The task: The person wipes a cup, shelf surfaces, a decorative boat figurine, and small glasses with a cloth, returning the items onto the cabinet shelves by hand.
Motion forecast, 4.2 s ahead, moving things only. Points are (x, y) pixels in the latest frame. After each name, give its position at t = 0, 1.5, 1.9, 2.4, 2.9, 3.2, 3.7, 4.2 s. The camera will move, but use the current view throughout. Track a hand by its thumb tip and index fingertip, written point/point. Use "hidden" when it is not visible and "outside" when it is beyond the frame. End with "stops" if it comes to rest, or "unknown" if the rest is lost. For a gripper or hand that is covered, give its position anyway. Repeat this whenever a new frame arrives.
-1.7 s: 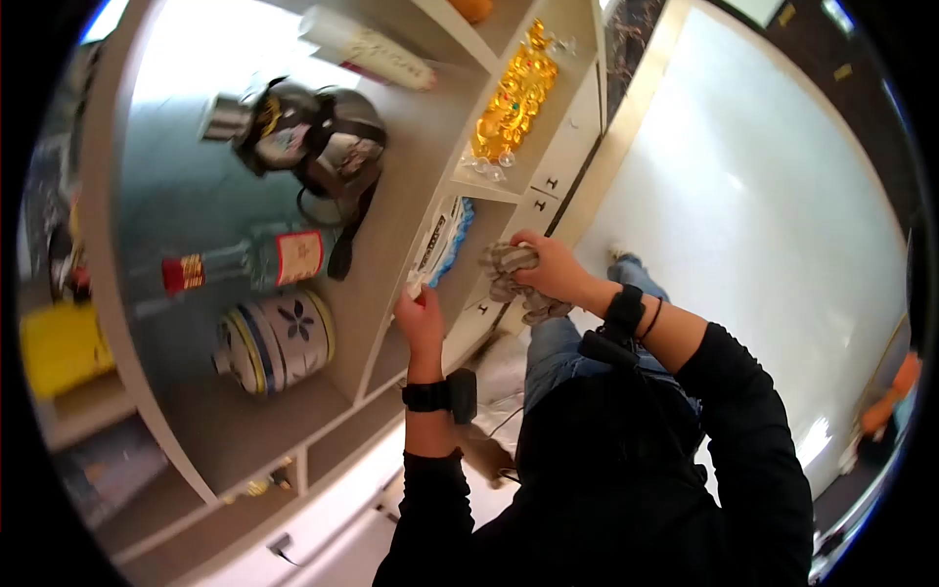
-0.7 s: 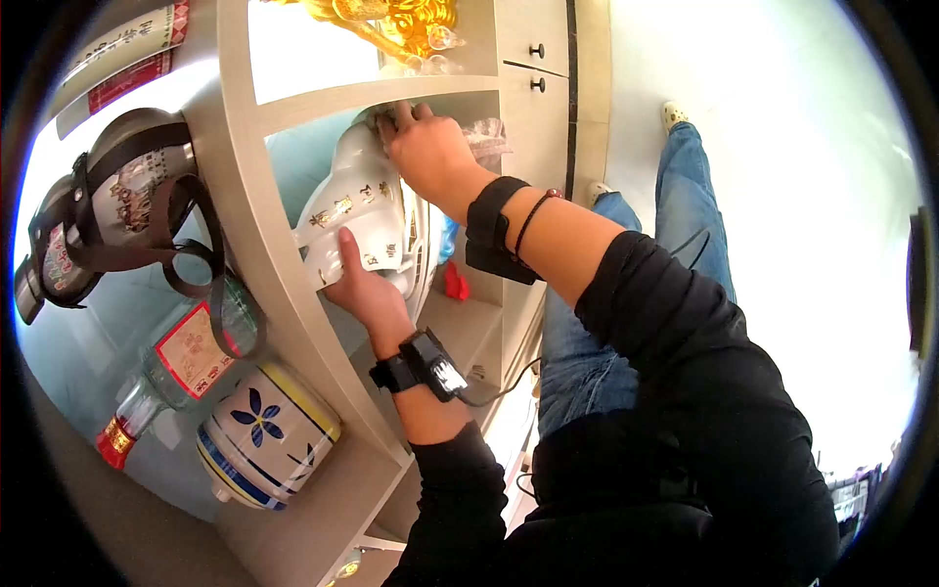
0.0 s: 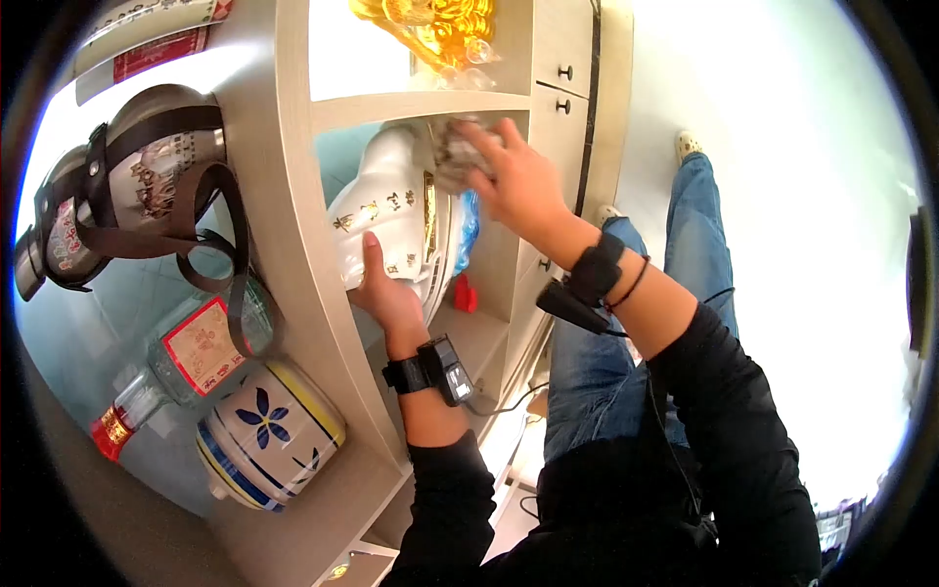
grey-brown striped cloth: (461, 156) (500, 149) (509, 164) (429, 169) (461, 223) (450, 169) (433, 186) (435, 183)
right hand: (475, 173)/(464, 130) (405, 140)/(401, 116) (416, 144)/(410, 129) (442, 170)/(433, 138) (468, 240)/(453, 196) (471, 195)/(454, 147) (440, 210)/(421, 162) (446, 171)/(434, 156)

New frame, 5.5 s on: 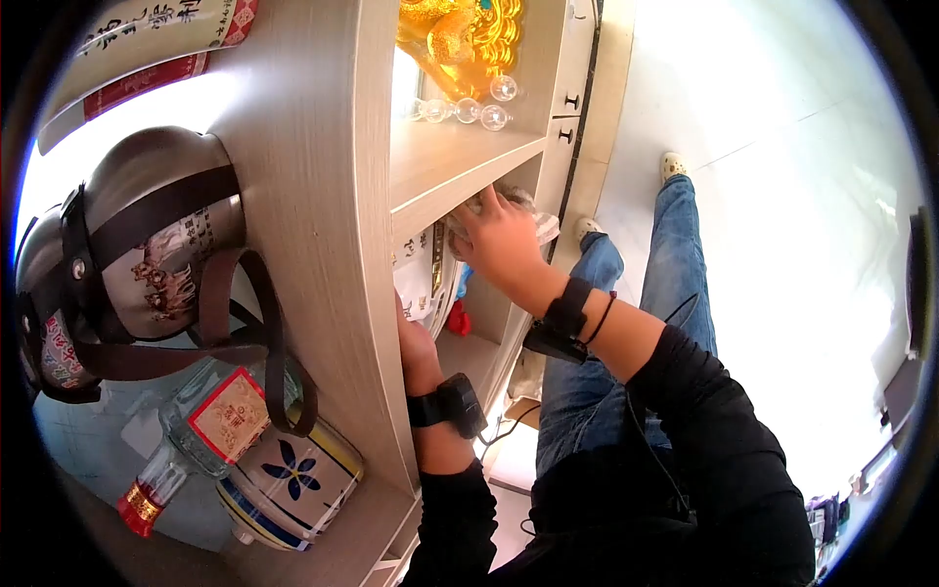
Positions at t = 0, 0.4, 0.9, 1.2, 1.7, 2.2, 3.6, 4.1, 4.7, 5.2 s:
grey-brown striped cloth: (509, 205) (535, 222) (533, 237) (545, 198) (550, 201) (528, 200) (551, 195) (539, 182) (585, 229) (578, 220)
white ceramic sailboat figurine: (425, 276) (423, 277) (417, 281) (416, 279) (410, 275) (408, 277) (419, 276) (420, 278) (436, 263) (433, 257)
left hand: (387, 280)/(359, 273) (386, 280)/(357, 274) (386, 277)/(360, 268) (386, 279)/(359, 269) (383, 279)/(350, 272) (381, 279)/(352, 273) (381, 279)/(350, 270) (382, 278)/(350, 270) (380, 285)/(344, 285) (384, 283)/(343, 289)
right hand: (460, 234)/(446, 196) (459, 224)/(447, 192) (450, 236)/(439, 191) (448, 207)/(427, 181) (450, 211)/(433, 195) (449, 217)/(439, 195) (454, 210)/(433, 189) (421, 186)/(407, 166) (590, 240)/(591, 197) (585, 234)/(586, 191)

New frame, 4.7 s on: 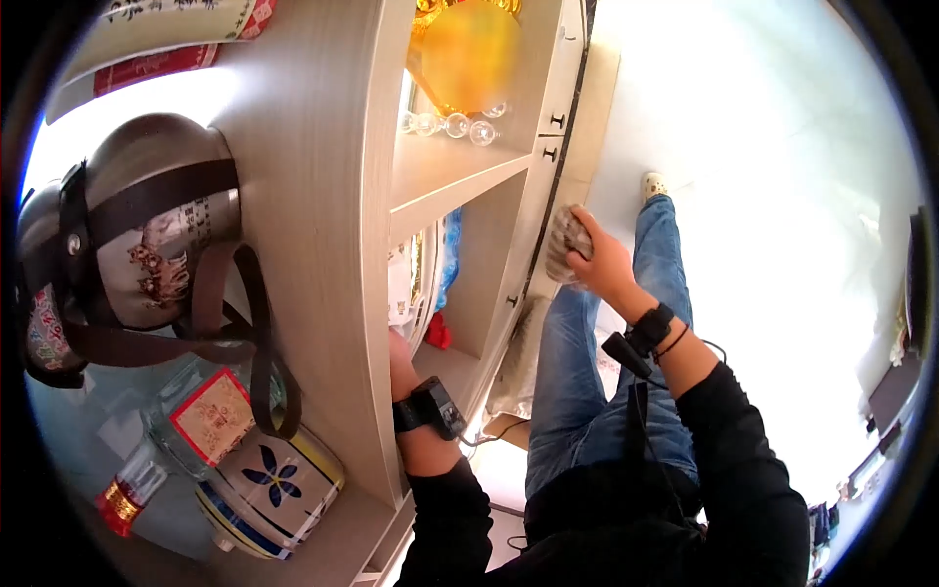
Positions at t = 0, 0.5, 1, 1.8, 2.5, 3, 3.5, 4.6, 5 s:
grey-brown striped cloth: (566, 244) (560, 235) (592, 283) (656, 289) (596, 323) (575, 323) (608, 305) (644, 289) (636, 287)
white ceramic sailboat figurine: (420, 274) (416, 268) (409, 246) (404, 251) (406, 256) (406, 256) (406, 256) (399, 255) (405, 265)
left hand: (365, 292)/(329, 291) (370, 289)/(328, 295) (364, 291)/(338, 285) (369, 293)/(339, 293) (592, 330)/(578, 312) (574, 354)/(561, 331) (573, 345)/(556, 315) (363, 294)/(339, 291) (369, 308)/(337, 303)
right hand: (571, 254)/(573, 213) (567, 248)/(569, 206) (597, 288)/(608, 255) (663, 287)/(663, 256) (612, 320)/(596, 293) (588, 341)/(593, 296) (623, 316)/(617, 295) (659, 306)/(651, 267) (648, 301)/(641, 262)

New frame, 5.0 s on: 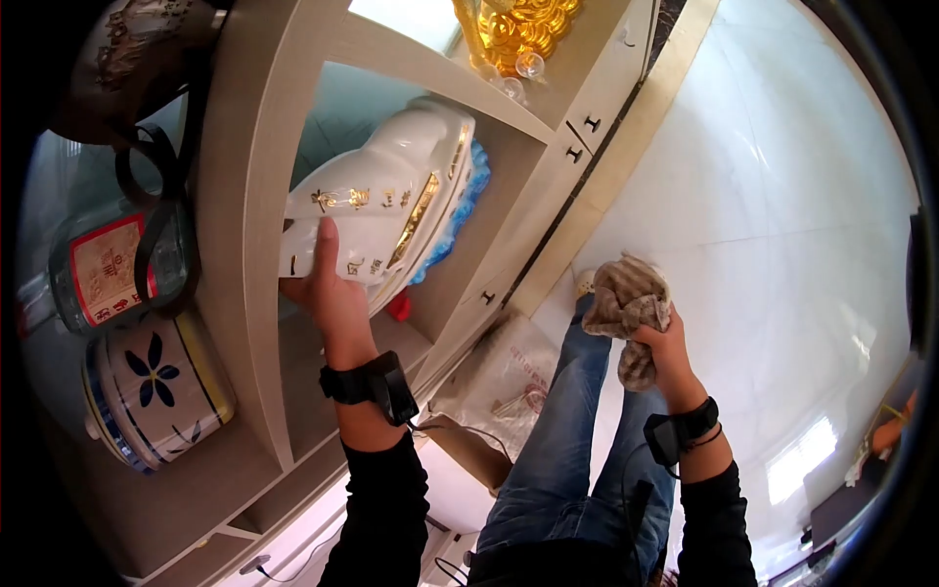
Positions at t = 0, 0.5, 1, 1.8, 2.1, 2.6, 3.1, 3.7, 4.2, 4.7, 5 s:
grey-brown striped cloth: (628, 311) (552, 258) (549, 268) (633, 377) (656, 409) (605, 249) (413, 214) (409, 156) (452, 141) (691, 245) (483, 213)
white ceramic sailboat figurine: (384, 208) (427, 232) (474, 270) (516, 322) (564, 387) (552, 406) (535, 427) (521, 414) (557, 409) (558, 398) (553, 407)
left hand: (322, 223)/(294, 212) (387, 270)/(326, 250) (482, 338)/(413, 325) (531, 382)/(472, 367) (564, 460)/(532, 419) (554, 456)/(526, 432) (556, 452)/(531, 435) (546, 435)/(520, 418) (566, 442)/(542, 424) (566, 436)/(541, 418) (557, 442)/(533, 424)
right hand: (638, 330)/(640, 287) (561, 267)/(558, 246) (559, 228)/(536, 215) (613, 267)/(590, 253) (678, 351)/(654, 339) (617, 299)/(599, 249) (421, 272)/(406, 242) (418, 207)/(410, 182) (456, 170)/(454, 147) (695, 248)/(690, 234) (499, 293)/(481, 264)

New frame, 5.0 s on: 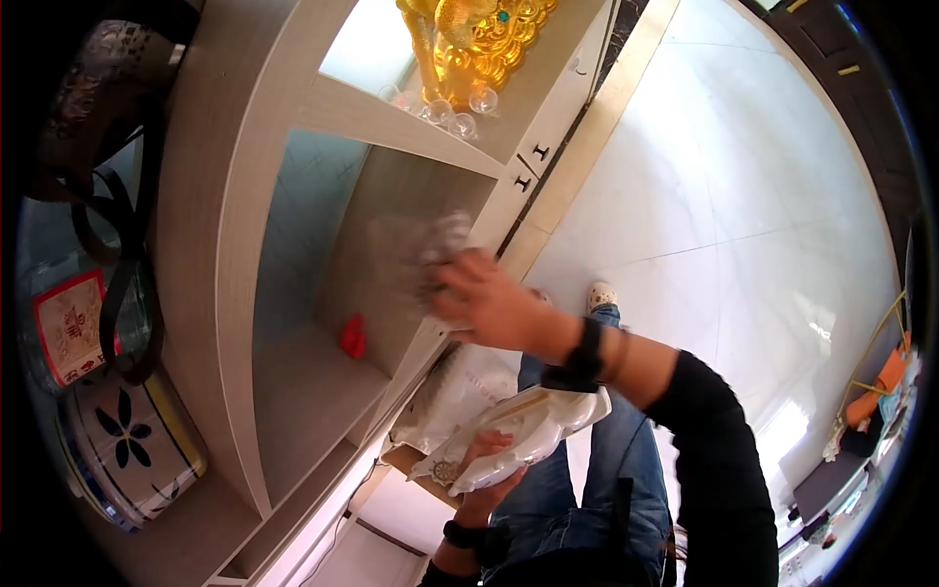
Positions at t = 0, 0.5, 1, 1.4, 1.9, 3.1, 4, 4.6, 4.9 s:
grey-brown striped cloth: (437, 252) (362, 184) (374, 172) (551, 231) (410, 189) (401, 298) (384, 206) (370, 280) (497, 271)
white ceramic sailboat figurine: (516, 431) (493, 436) (493, 443) (513, 437) (493, 444) (487, 452) (482, 455) (488, 462) (501, 459)
left hand: (526, 466)/(500, 451) (523, 469)/(498, 453) (520, 474)/(500, 461) (524, 478)/(504, 462) (510, 481)/(488, 466) (508, 486)/(487, 470) (512, 492)/(491, 475) (521, 496)/(500, 477) (519, 498)/(496, 480)
right hand: (457, 330)/(438, 303) (380, 216)/(372, 171) (380, 187)/(384, 170) (557, 270)/(559, 247) (401, 237)/(396, 209) (427, 330)/(414, 316) (388, 257)/(377, 223) (398, 320)/(391, 306) (500, 303)/(497, 289)

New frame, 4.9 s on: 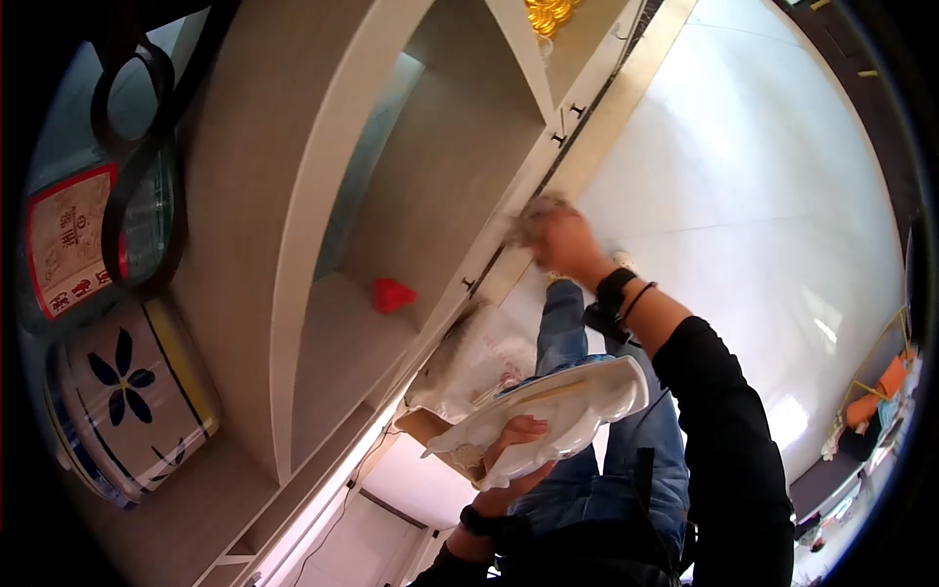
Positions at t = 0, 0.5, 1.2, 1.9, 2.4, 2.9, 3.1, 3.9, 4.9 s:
grey-brown striped cloth: (536, 222) (470, 316) (471, 273) (506, 378) (432, 177) (385, 235) (383, 237) (487, 295) (394, 291)
white ceramic sailboat figurine: (540, 415) (530, 423) (516, 433) (514, 436) (515, 423) (466, 442) (459, 440) (498, 431) (488, 429)
small red ornament: (392, 295) (392, 295) (408, 313) (492, 432) (488, 439) (463, 447) (458, 443) (477, 445) (475, 443)
left hand: (557, 458)/(535, 437) (550, 457)/(527, 440) (535, 463)/(508, 450) (538, 461)/(495, 417) (527, 465)/(495, 433) (493, 473)/(470, 442) (491, 470)/(466, 438) (512, 465)/(489, 443) (505, 466)/(482, 437)
right hand: (538, 254)/(535, 240) (470, 319)/(455, 288) (442, 314)/(449, 311) (515, 418)/(498, 408) (422, 234)/(422, 185) (364, 273)/(351, 248) (362, 278)/(347, 257) (499, 314)/(496, 308) (409, 309)/(396, 302)

